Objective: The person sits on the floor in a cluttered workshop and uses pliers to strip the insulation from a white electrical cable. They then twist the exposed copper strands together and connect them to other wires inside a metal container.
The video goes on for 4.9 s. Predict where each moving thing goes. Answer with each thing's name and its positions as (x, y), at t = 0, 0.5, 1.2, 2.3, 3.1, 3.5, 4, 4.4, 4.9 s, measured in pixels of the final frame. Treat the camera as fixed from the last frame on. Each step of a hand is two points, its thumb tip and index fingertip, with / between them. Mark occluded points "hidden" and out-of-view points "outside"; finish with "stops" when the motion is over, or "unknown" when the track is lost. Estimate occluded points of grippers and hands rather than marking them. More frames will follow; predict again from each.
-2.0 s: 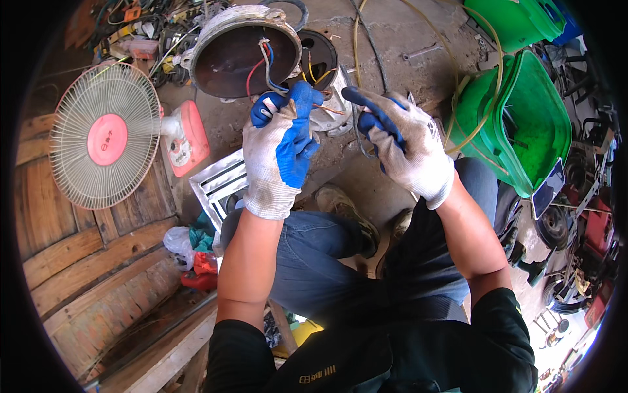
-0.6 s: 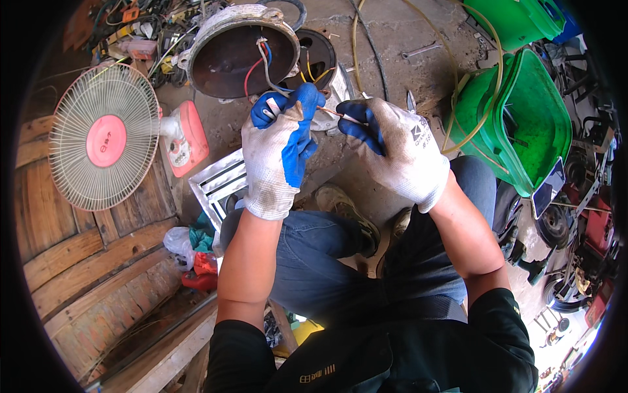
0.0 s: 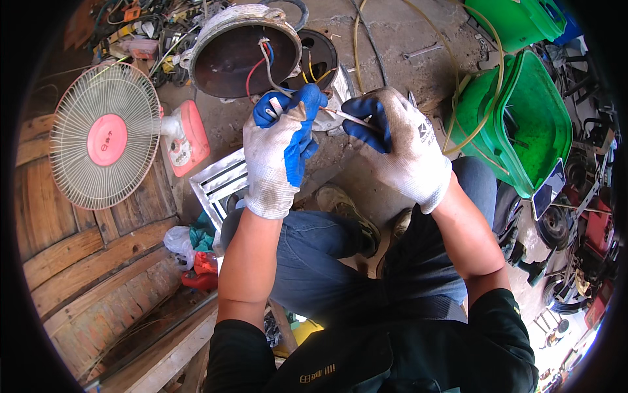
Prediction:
white insulating sleeve: (356, 120) (352, 119) (334, 111) (330, 106) (307, 80) (296, 86) (319, 107) (296, 96) (277, 61)
white insulating sleeve: (277, 106) (282, 105) (291, 108) (275, 82) (282, 74) (273, 71) (282, 89) (279, 93) hidden
white insulating sleeve: (271, 113) (276, 112) (284, 112) hidden hidden hidden hidden (271, 101) hidden
grey wire with copper tip: (277, 86) (279, 86) (283, 89) (289, 58) (297, 50) (294, 46) (297, 63) (286, 61) (308, 101)
left hand: (300, 92)/(311, 97) (304, 90)/(317, 98) (308, 113)/(323, 99) (286, 73)/(314, 69) (295, 66)/(312, 60) (288, 65)/(305, 55) (296, 93)/(320, 86) (292, 87)/(316, 92) (250, 81)/(274, 88)
right hand: (359, 138)/(361, 106) (350, 138)/(353, 105) (343, 125)/(344, 130) (335, 122)/(337, 119) (321, 90)/(326, 102) (318, 96)/(322, 104) (345, 135)/(349, 131) (330, 138)/(343, 146) (323, 152)/(328, 148)

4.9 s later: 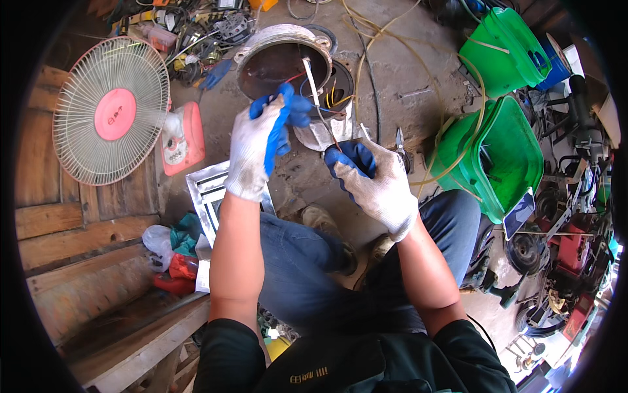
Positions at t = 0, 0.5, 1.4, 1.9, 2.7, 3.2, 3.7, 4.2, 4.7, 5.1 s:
white insulating sleeve: hidden hidden (287, 101) hidden hidden hidden (315, 125) (337, 127) (360, 129) (366, 127)
white insulating sleeve: hidden hidden (281, 105) hidden hidden hidden hidden hidden (355, 133) (361, 188)
grey wire with copper tip: (323, 118) (336, 112) (343, 109) hidden hidden hidden (357, 110) hidden hidden hidden
left hand: (283, 90)/(298, 102) (316, 103)/(319, 107) (298, 109)/(313, 102) (310, 109)/(321, 98) (283, 96)/(307, 85) (287, 100)/(313, 84) (308, 93)/(335, 94) (322, 102)/(354, 98) (315, 102)/(342, 97) (319, 104)/(347, 97)
right hand: (334, 160)/(336, 159) (346, 177)/(344, 175) (370, 141)/(375, 133) (360, 150)/(368, 147) (323, 124)/(328, 113) (318, 128)/(328, 113) (395, 126)/(386, 129) (337, 132)/(354, 113) (376, 157)/(386, 130) (372, 151)/(380, 139)

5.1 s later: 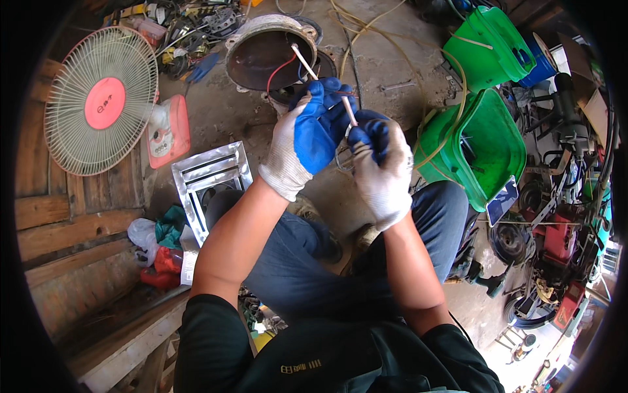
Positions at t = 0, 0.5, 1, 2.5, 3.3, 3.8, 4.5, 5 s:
white insulating sleeve: (349, 111) (368, 114) (364, 112) (354, 116) (349, 111) (344, 109) (335, 101) (321, 91)
white insulating sleeve: (344, 169) (349, 235) hidden hidden hidden hidden hidden hidden
blue wire with copper tip: (299, 73) (327, 94) (325, 95) (322, 97) (324, 97) (322, 96) (318, 90) (303, 71)
left hand: (305, 89)/(331, 83) (304, 88)/(323, 83) (304, 90)/(324, 86) (307, 91)/(322, 86) (304, 91)/(324, 85) (302, 91)/(322, 86) (294, 78)/(317, 81) (298, 79)/(324, 83)
right hand: (355, 134)/(363, 122) (383, 137)/(393, 134) (385, 133)/(387, 125) (376, 123)/(365, 109) (351, 128)/(352, 106) (351, 129)/(349, 103) (342, 118)/(345, 105) (324, 108)/(331, 100)

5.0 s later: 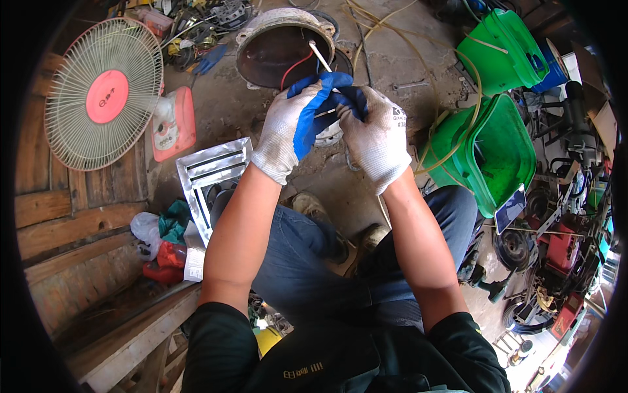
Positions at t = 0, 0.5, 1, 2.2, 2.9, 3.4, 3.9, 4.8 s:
white insulating sleeve: (336, 90) (323, 80) (328, 99) (315, 73) stops
white insulating sleeve: hidden hidden hidden hidden hidden (350, 190) (343, 146) (331, 127)
blue wire with copper tip: (318, 69) (315, 68) (312, 68) (326, 106) stops
red wire with copper tip: (289, 71) (289, 71) (289, 71) (287, 80) (292, 82) (304, 80) stops
left hand: (313, 77)/(339, 81) (301, 74)/(322, 70) (289, 76)/(317, 73) (291, 79)/(289, 58) (280, 100)/(283, 95) (298, 108)/(305, 99) (300, 107)/(311, 101) (298, 103)/(310, 103)
right hand: (340, 108)/(347, 101) (321, 99)/(338, 93) (351, 131)/(351, 131) (392, 128)/(383, 134) (342, 239)/(342, 238) (345, 178)/(350, 176) (349, 161)/(343, 147) (338, 144)/(340, 123)

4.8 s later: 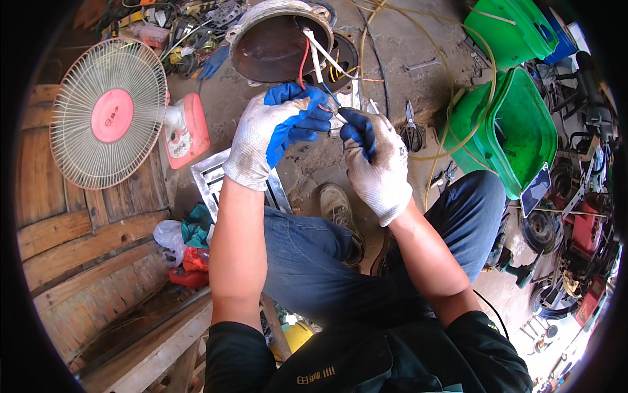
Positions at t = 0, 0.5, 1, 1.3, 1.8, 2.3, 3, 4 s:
white insulating sleeve: (341, 118) (334, 108) (327, 96) (323, 89) (328, 94) (332, 99) (314, 97) (285, 43)
red wire with copper tip: (301, 74) (307, 71) (311, 63) (317, 69) (320, 51) (313, 54) (320, 114) hidden
left hand: (302, 97)/(316, 95) (305, 90)/(323, 90) (305, 85)/(325, 77) (302, 69)/(323, 67) (308, 74)/(330, 67) (294, 72)/(321, 71) (300, 78)/(312, 72) (290, 62)/(299, 59)
right hand: (350, 135)/(350, 113) (338, 132)/(340, 121) (333, 115)/(340, 106) (327, 107)/(336, 99) (329, 95)/(337, 91) (342, 131)/(339, 132) (326, 140)/(331, 148) (515, 137)/(500, 129)

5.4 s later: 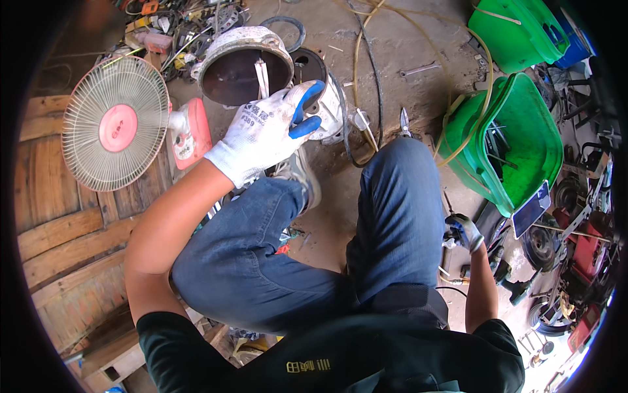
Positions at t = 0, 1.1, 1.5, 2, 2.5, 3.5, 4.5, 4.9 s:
wire stripper pliers: (451, 218) (338, 120) (339, 120) (338, 118) (342, 117) (351, 115) (395, 92) (398, 101)
left hand: (311, 122)/(313, 79) (310, 125)/(319, 105) (310, 122)/(319, 108) (311, 121)/(317, 107) (313, 124)/(321, 107) (325, 120)/(325, 104) (326, 125)/(316, 107) (310, 129)/(309, 91)
right hand: (450, 223)/(449, 223) (343, 155)/(362, 117) (344, 153)/(365, 113) (342, 152)/(361, 115) (350, 147)/(365, 119) (348, 148)/(358, 129) (381, 116)/(391, 91) (391, 129)/(410, 82)

